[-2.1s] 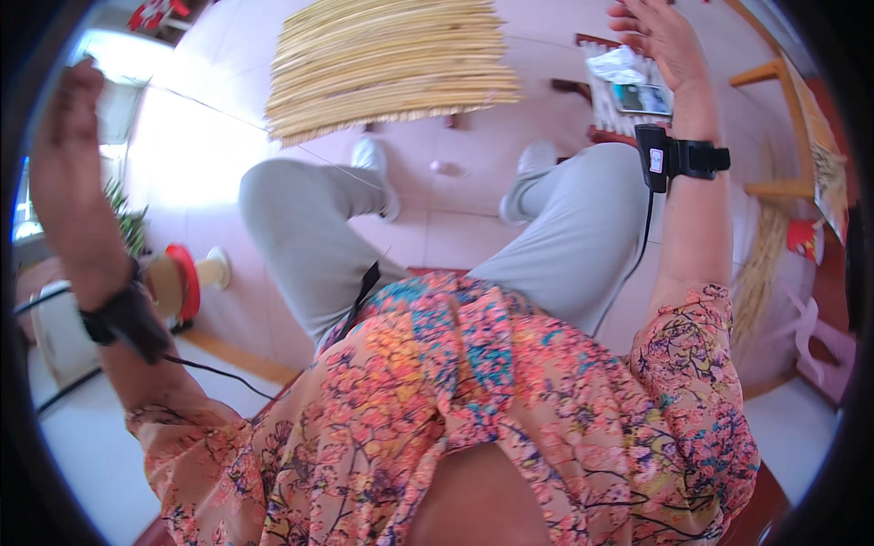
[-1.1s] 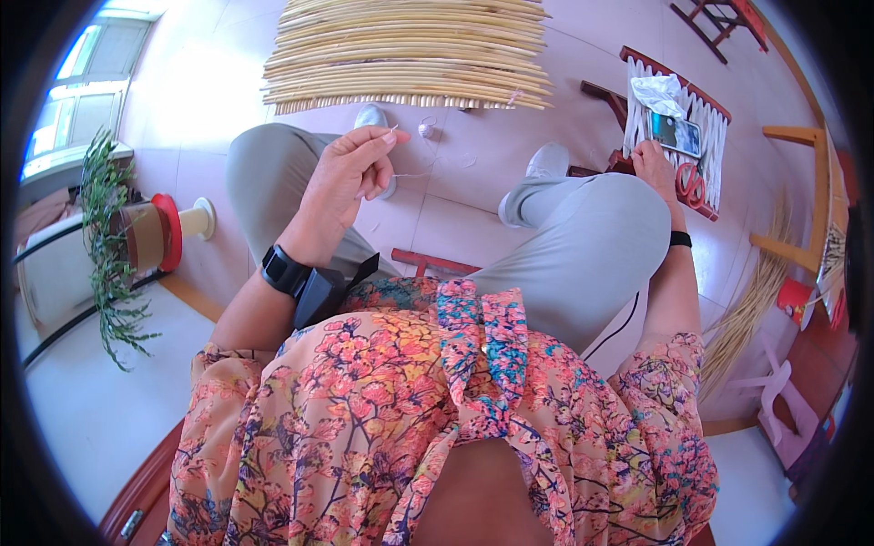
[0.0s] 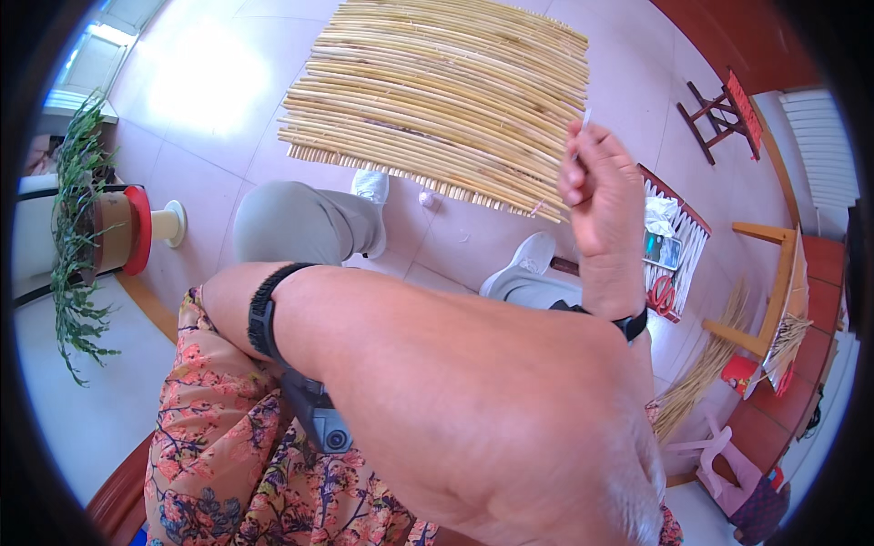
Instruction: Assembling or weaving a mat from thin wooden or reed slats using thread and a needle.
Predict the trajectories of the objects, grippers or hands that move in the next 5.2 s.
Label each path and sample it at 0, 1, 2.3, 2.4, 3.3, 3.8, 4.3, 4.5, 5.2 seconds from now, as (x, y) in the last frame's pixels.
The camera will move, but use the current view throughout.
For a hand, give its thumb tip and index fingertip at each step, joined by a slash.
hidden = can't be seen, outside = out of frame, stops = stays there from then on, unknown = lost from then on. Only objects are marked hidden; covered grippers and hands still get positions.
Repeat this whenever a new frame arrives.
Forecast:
sewing needle: (587, 119) (561, 147) (543, 156) (566, 140) (542, 154) (530, 153) (529, 159) stops
length of thin pale pink thread: hidden (556, 147) (539, 163) (540, 151) (532, 153) (532, 139) stops
left hand: outside (546, 139)/(546, 144) (531, 156)/(530, 159) (526, 142)/(526, 145) (521, 144)/(525, 147) (519, 128)/(522, 128) (523, 133)/(525, 134) stops
right hand: (595, 131)/(580, 123) (560, 153)/(560, 124) (548, 152)/(556, 168) (554, 147)/(555, 159) (555, 147)/(558, 145) (538, 157)/(542, 155) (538, 165)/(544, 165) (538, 168)/(543, 167) unknown

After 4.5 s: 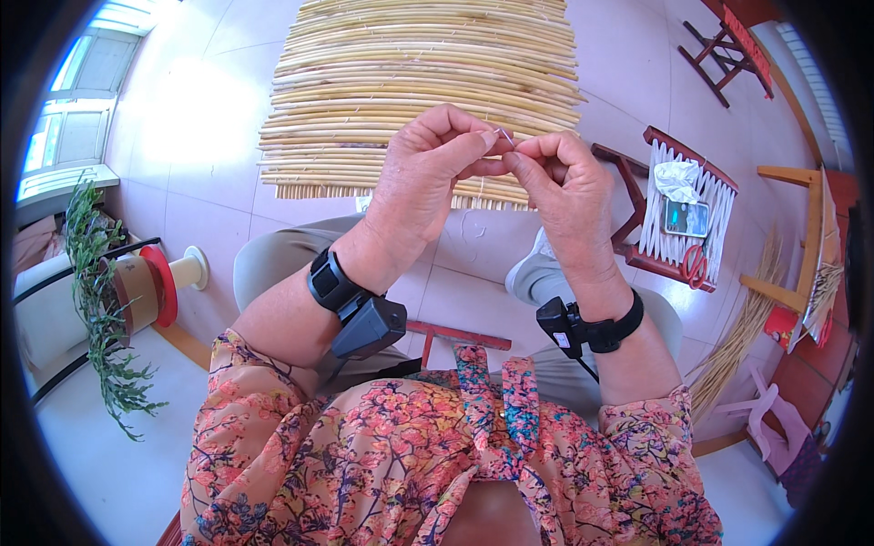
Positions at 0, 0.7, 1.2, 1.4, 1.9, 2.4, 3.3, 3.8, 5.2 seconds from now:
sewing needle: (504, 153) (504, 156) (504, 158) (504, 158) (504, 160) (504, 163) (523, 150) (534, 220) hidden
length of thin pale pink thread: (504, 134) (504, 136) (504, 139) (505, 140) (505, 140) (503, 146) (458, 103) (330, 249) (684, 303)
left hand: (484, 129)/(490, 130) (487, 129)/(491, 133) (487, 132)/(491, 137) (488, 132)/(493, 136) (488, 133)/(493, 137) (485, 134)/(493, 137) (414, 68)/(429, 69) (65, 179)/(71, 172) (291, 113)/(296, 115)

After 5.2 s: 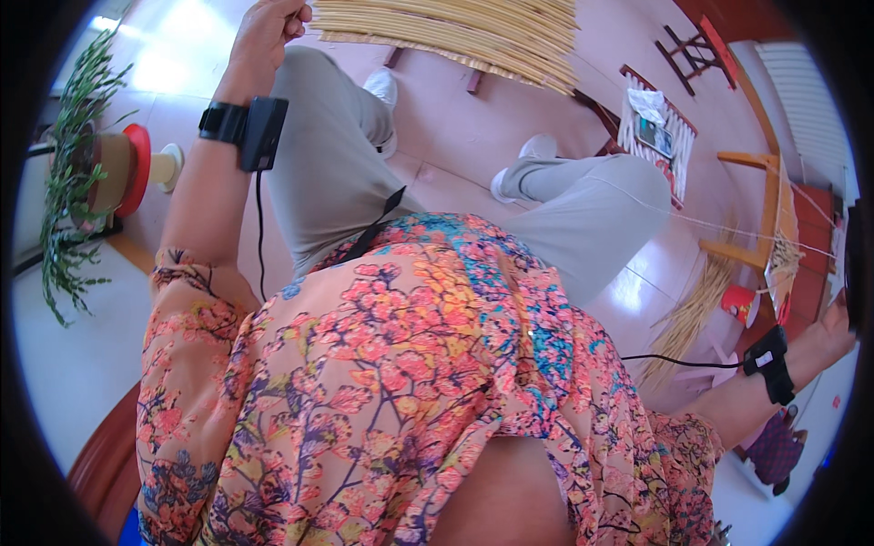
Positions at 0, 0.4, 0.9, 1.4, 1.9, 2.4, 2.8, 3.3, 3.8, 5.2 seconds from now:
sewing needle: hidden (807, 381) (742, 345) (607, 284) (599, 285) (632, 276) (541, 188) (545, 41) (562, 23) (533, 64)
length of thin pale pink thread: (683, 217) (728, 271) (626, 230) (563, 212) (561, 220) (571, 199) (524, 81) (529, 38) (533, 33) (521, 53)
left hand: outside/(313, 3) (502, 117)/(500, 118) (527, 154)/(527, 158) (519, 163)/(514, 166) (521, 172)/(514, 177) (526, 95)/(524, 107) outside (504, 15)/(506, 39) outside/(563, 21) (506, 22)/(509, 33)

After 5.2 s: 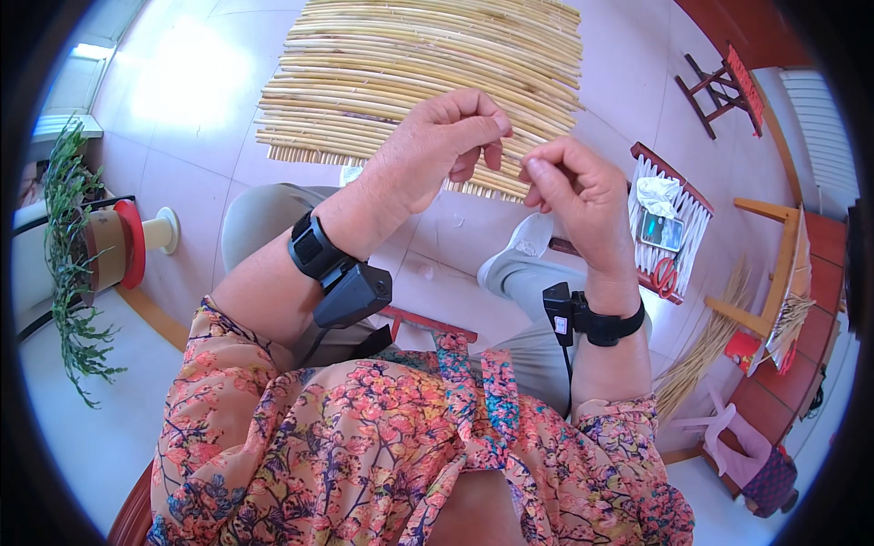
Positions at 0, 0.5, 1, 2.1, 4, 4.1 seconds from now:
sewing needle: (524, 161) (520, 154) (515, 157) (524, 159) (504, 174) (504, 173)
length of thin pale pink thread: (513, 150) (518, 162) (512, 165) (524, 198) (509, 196) (508, 195)
left hand: (502, 116)/(505, 128) (507, 137)/(508, 158) (504, 135)/(506, 155) (499, 156)/(506, 130) (509, 202)/(503, 206) (509, 204)/(503, 208)
right hand: (533, 164)/(529, 163) (532, 160)/(532, 148) (525, 167)/(528, 152) (530, 165)/(532, 163) (513, 168)/(513, 171) (511, 168)/(511, 171)

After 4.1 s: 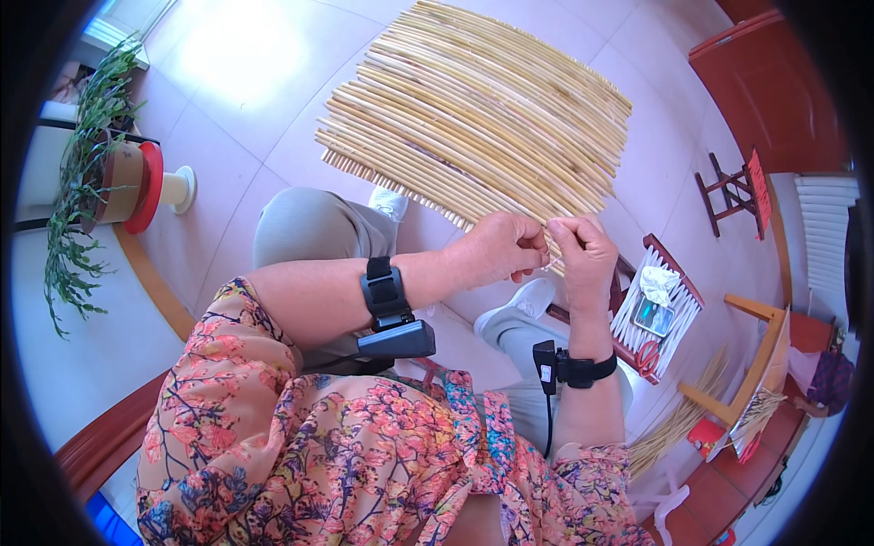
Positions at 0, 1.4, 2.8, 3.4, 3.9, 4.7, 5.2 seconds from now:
sewing needle: (548, 225) (559, 229) (555, 226) (557, 229) (550, 228) (496, 81) (394, 33)
length of thin pale pink thread: (546, 246) (550, 231) (554, 238) (562, 248) (549, 237) (528, 168) (543, 199)
left hand: (545, 254)/(538, 256) (542, 227)/(538, 228) (559, 218)/(566, 203) (548, 221)/(544, 226) (546, 225)/(542, 227) (497, 80)/(501, 83) (390, 28)/(391, 32)
right hand: (555, 222)/(554, 225) (561, 228)/(571, 227) (560, 223)/(577, 204) (584, 213)/(592, 197) (559, 229)/(558, 230) (559, 245)/(547, 252) (680, 342)/(669, 344)

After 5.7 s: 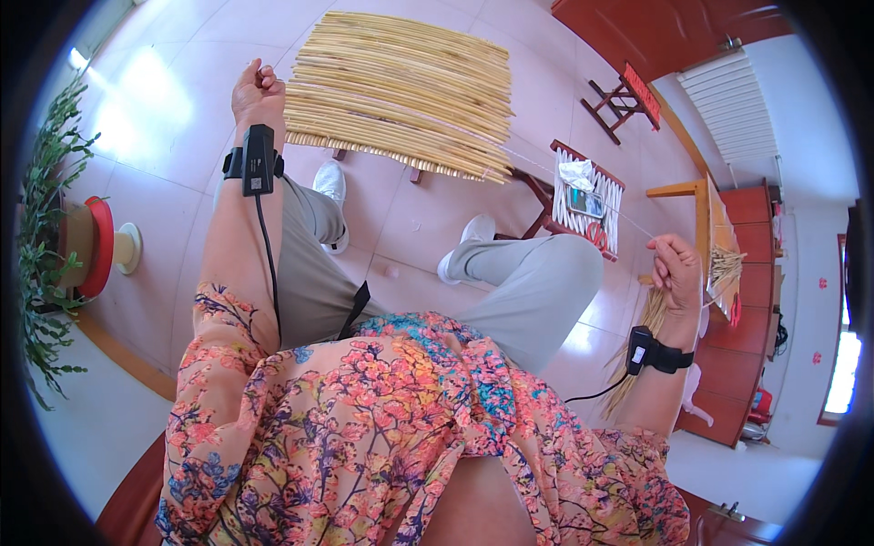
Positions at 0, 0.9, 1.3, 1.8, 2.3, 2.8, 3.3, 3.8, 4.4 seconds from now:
woven reed mat: (400, 87) (400, 87) (400, 87) (400, 87) (400, 87) (400, 87) (400, 87) (339, 79) outside
sewing needle: (259, 61) (265, 70) (259, 75) (261, 78) (302, 94) hidden hidden hidden hidden
length of thin pale pink thread: (512, 150) (490, 192) (490, 191) (491, 196) (531, 210) (572, 267) (609, 337) (622, 343) hidden
left hand: (256, 55)/(256, 63) (264, 63)/(262, 70) (256, 69)/(255, 75) (258, 71)/(258, 77) (298, 87)/(298, 91) (333, 130)/(335, 148) (325, 131)/(333, 134) (326, 117)/(320, 114) (270, 48)/(282, 35)
right hand: (660, 238)/(652, 244) (642, 304)/(642, 305) (654, 301)/(650, 304) (659, 305)/(656, 307) (710, 312)/(705, 305) (732, 326)/(722, 326) (727, 345)/(718, 344) (728, 370)/(719, 365) (742, 277)/(739, 276)

